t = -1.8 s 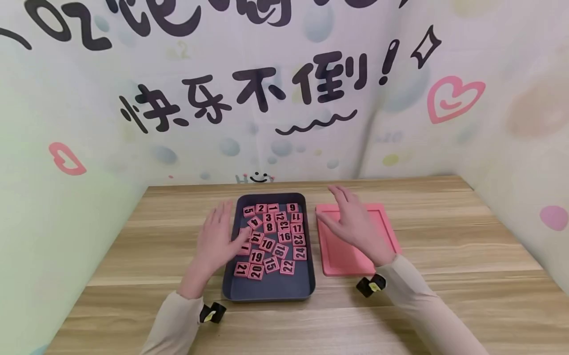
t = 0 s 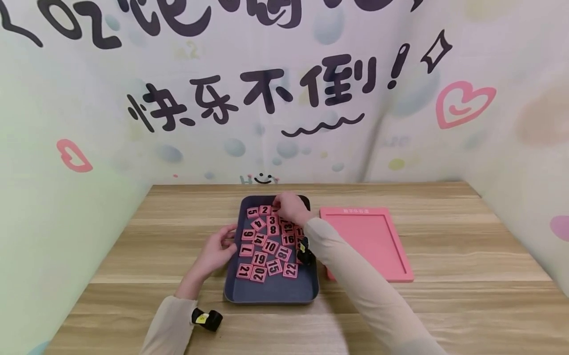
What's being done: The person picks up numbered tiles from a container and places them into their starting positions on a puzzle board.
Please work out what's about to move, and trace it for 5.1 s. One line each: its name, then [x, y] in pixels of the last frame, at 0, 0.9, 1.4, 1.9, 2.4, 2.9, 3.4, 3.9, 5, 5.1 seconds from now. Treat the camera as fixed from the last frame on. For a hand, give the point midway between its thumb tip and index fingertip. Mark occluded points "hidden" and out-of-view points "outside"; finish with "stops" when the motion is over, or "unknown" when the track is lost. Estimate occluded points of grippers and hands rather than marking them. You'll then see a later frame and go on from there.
pink number 1 tile: [275, 210] [294, 208] [307, 207] [337, 228] [336, 230] [332, 218] stops
right hand: [274, 208] [278, 215] [305, 210] [334, 230] [337, 231] [334, 220] [325, 208] [271, 202] [266, 214] [270, 210]

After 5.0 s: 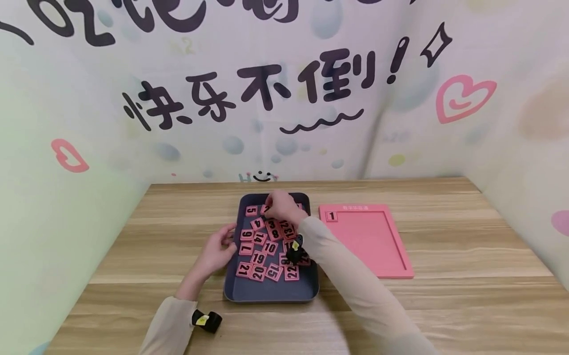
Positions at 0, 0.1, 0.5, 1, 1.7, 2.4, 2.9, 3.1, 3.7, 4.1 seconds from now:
pink number 2 tile: [265, 209] [269, 206] [320, 205] [344, 216] stops
pink number 3 tile: [270, 224] [270, 224] [270, 224] [270, 224] [270, 224] [270, 224] [270, 224] [271, 223] [271, 221] [279, 209]
right hand: [265, 212] [269, 208] [315, 207] [342, 217] [340, 210] [281, 206] [269, 217] [269, 221] [269, 222] [279, 211]

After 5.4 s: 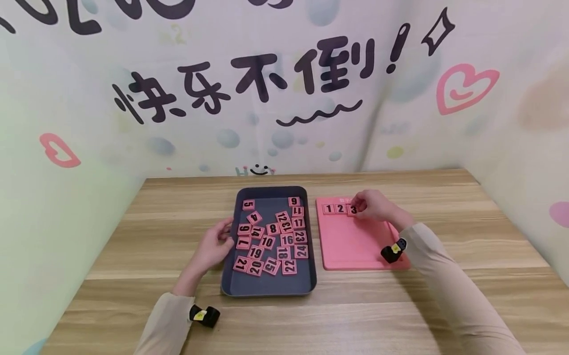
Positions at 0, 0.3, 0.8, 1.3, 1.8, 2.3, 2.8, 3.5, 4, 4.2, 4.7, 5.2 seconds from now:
pink number 4 tile: [254, 218] [254, 218] [254, 218] [254, 218] [254, 218] [254, 219] [271, 203] [355, 216] [366, 223] stops
right hand: [353, 211] [353, 209] [344, 196] [280, 196] [255, 213] [253, 218] [271, 204] [354, 218] [363, 223] [362, 222] [370, 226] [369, 223]

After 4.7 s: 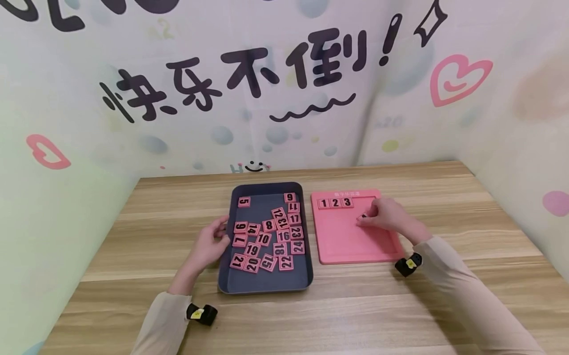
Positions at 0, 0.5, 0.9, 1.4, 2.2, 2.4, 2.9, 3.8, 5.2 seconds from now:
pink number 4 tile: [363, 217] [364, 216] [360, 205] [357, 201] stops
pink number 5 tile: [244, 201] [244, 201] [244, 201] [244, 201] [244, 201] [244, 201] [244, 201] [244, 204] [345, 207]
right hand: [365, 221] [365, 218] [361, 205] [361, 204] [297, 187] [272, 191] [249, 196] [242, 202] [344, 205]

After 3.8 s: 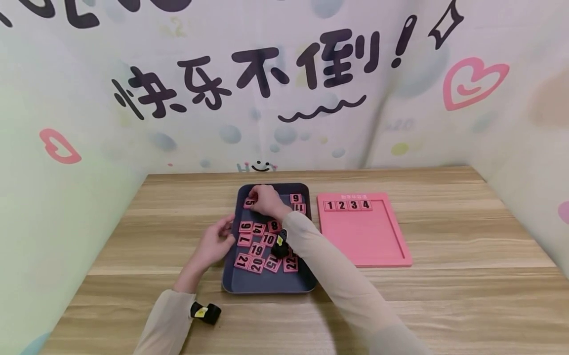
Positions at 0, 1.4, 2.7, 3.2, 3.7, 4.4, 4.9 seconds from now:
pink number 5 tile: [250, 203] [352, 210] [378, 216] [378, 205] stops
right hand: [248, 201] [351, 208] [377, 219] [382, 209] [382, 206] [363, 195] [294, 197]

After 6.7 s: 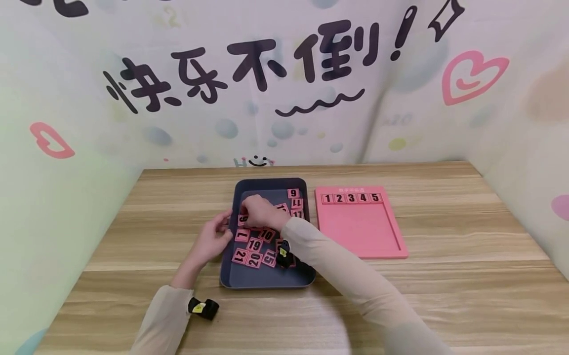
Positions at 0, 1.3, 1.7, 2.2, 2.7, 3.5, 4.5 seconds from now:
pink number 6 tile: [243, 219] [323, 207] [334, 213] [334, 213] [331, 213] stops
right hand: [241, 220] [322, 209] [332, 216] [332, 217] [336, 216] [333, 219] [304, 199]

